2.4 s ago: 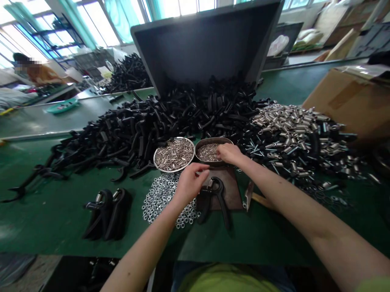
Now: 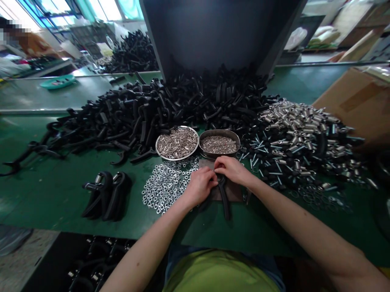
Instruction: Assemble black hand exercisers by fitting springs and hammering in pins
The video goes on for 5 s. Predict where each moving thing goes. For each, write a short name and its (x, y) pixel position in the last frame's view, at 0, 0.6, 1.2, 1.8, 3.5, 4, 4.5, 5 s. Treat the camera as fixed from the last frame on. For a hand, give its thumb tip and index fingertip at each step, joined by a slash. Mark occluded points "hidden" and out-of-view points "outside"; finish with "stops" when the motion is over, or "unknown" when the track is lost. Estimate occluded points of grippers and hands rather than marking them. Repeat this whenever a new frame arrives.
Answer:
black hand exerciser: (220, 193) (218, 190) (221, 191) (222, 191) (104, 184) (98, 190) (92, 193) (92, 193)
wooden-handled hammer: (249, 196) (300, 216) (268, 196) (269, 198) hidden hidden hidden (298, 216)
left hand: (216, 183)/(216, 184) (216, 184)/(215, 184) (221, 186)/(220, 185) (220, 186)/(217, 184) (94, 189)/(94, 186) (86, 193)/(88, 193) (137, 152)/(136, 151) (216, 118)/(213, 116)
right hand: (217, 170)/(216, 170) (275, 203)/(278, 203) (249, 182)/(239, 172) (249, 184)/(240, 175) unknown

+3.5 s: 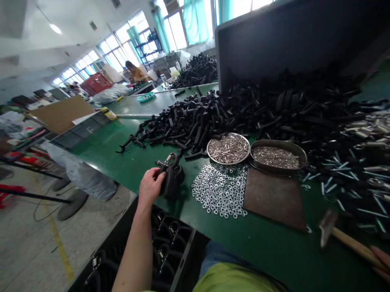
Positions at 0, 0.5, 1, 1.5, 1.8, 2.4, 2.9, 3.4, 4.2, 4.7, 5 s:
black hand exerciser: (165, 172) (159, 175) (155, 177) stops
black plastic handle: hidden hidden hidden (268, 124) (269, 126) (245, 174) (216, 191) (235, 189) (240, 194) (235, 185) (247, 197)
steel coil spring: hidden hidden hidden hidden hidden hidden hidden (377, 174) (361, 180) (352, 182) (293, 210)
left hand: (166, 173)/(165, 171) (159, 175)/(159, 175) (197, 152)/(195, 150) (273, 128)/(269, 125) (269, 129)/(271, 127) (244, 186)/(248, 182) (221, 193)/(220, 186) (231, 189)/(237, 187) (232, 192)/(239, 191) (244, 190)/(244, 183) (270, 209)/(261, 197)

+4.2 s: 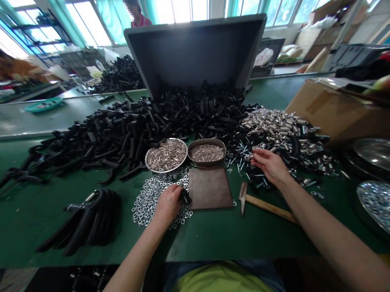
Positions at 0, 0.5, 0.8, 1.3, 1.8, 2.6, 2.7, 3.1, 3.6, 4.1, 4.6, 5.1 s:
black plastic handle: (185, 196) (175, 191) (184, 199) (196, 213) (207, 216) (200, 212) (200, 211) (209, 213) (204, 211) (198, 210) (201, 211) (201, 205)
steel coil spring: (250, 157) (245, 160) (215, 197) (210, 196) (214, 197) (207, 193) (206, 191) (207, 191) (209, 192) (192, 187) (192, 187) (195, 184)
adjusting screw with black knob: hidden hidden hidden hidden hidden hidden hidden hidden hidden (231, 157) (211, 194) (211, 198)
left hand: (177, 198)/(183, 194) (184, 192)/(183, 185) (202, 203)/(197, 194) (206, 208)/(206, 204) (221, 208)/(214, 206) (210, 204)/(211, 207) (207, 199)/(211, 205) (205, 187)/(217, 203) (208, 197)/(214, 208) (194, 190)/(198, 197) (196, 191)/(200, 199) (198, 192)/(201, 199)
right hand: (252, 156)/(253, 152) (245, 160)/(245, 156) (213, 200)/(212, 193) (210, 200)/(209, 188) (215, 201)/(208, 195) (227, 166)/(227, 168) (227, 165)/(227, 167) (212, 192)/(212, 194) (227, 161)/(228, 161) (231, 162)/(227, 156) (217, 196)/(209, 193) (207, 191)/(214, 205)

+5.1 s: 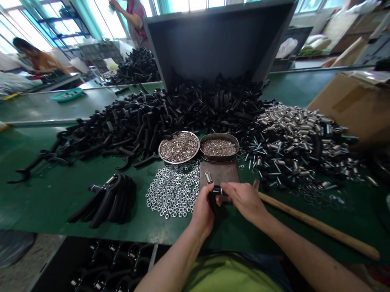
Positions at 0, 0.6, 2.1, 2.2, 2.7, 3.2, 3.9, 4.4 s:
black plastic handle: (213, 197) (208, 192) (206, 188) (206, 188) (207, 191) (206, 193) stops
steel coil spring: (208, 177) (203, 176) (202, 173) (202, 173) (203, 174) (203, 178) (199, 177) (199, 177)
left hand: (211, 184)/(214, 192) (208, 183)/(210, 192) (207, 180)/(207, 185) (208, 181)/(207, 186) (205, 181)/(206, 188) (192, 187)/(206, 192) (189, 187)/(203, 190) (191, 187)/(204, 189)
right hand: (221, 184)/(227, 198) (220, 186)/(216, 184) (219, 191)/(217, 185) (220, 191)/(217, 187) (218, 185)/(216, 191) (223, 185)/(218, 205) (220, 193)/(221, 203) (218, 192)/(216, 200)

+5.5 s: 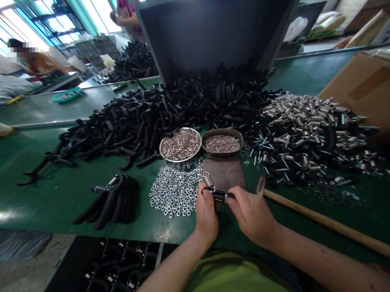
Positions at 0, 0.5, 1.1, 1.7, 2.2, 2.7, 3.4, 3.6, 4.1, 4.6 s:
black plastic handle: (214, 196) (213, 193) (217, 190) (208, 199) (208, 192) (219, 201) (197, 186) (209, 191) (210, 195) (178, 207)
steel coil spring: (208, 180) (206, 177) (211, 174) (206, 174) (206, 173) (220, 180) (259, 215) (265, 209) (268, 208) (256, 208)
adjusting screw with black knob: (230, 197) (226, 194) (231, 193) (231, 184) (228, 180) stops
left hand: (204, 190)/(214, 193) (203, 184)/(211, 190) (210, 183)/(214, 190) (203, 176)/(210, 184) (203, 177)/(211, 184) (214, 181)/(219, 189) (187, 170)/(204, 184) (189, 173)/(213, 180) (191, 177)/(214, 182) (145, 213)/(180, 192)
right hand: (226, 195)/(228, 203) (226, 191)/(227, 202) (230, 183)/(225, 204) (235, 188)/(230, 182) (219, 193)/(219, 180) (223, 178)/(222, 180) (240, 208)/(243, 212) (250, 207)/(253, 211) (252, 207)/(258, 210) (242, 209)/(248, 209)

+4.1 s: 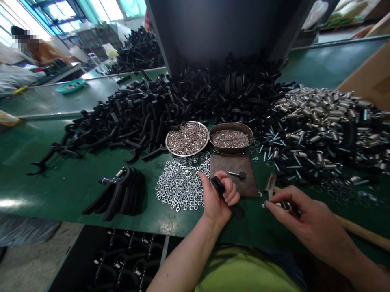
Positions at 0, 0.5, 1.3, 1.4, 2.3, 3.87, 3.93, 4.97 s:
black plastic handle: (221, 191) (192, 202) (214, 198) (223, 200) (238, 208) (209, 176) (209, 175) (210, 190)
steel coil spring: (285, 206) (272, 205) (280, 200) (284, 201) (279, 201) hidden hidden (247, 198)
left hand: (201, 172)/(225, 177) (158, 207)/(192, 187) (217, 208)/(219, 179) (242, 211)/(233, 184) (257, 207)/(256, 202) (204, 179)/(209, 169) (203, 177)/(209, 169) (226, 190)/(220, 185)
right hand: (268, 204)/(273, 207) (256, 206)/(262, 206) (266, 197)/(267, 202) (268, 196)/(269, 201) (270, 193)/(272, 199) outside (353, 161)/(357, 178) (242, 200)/(239, 195)

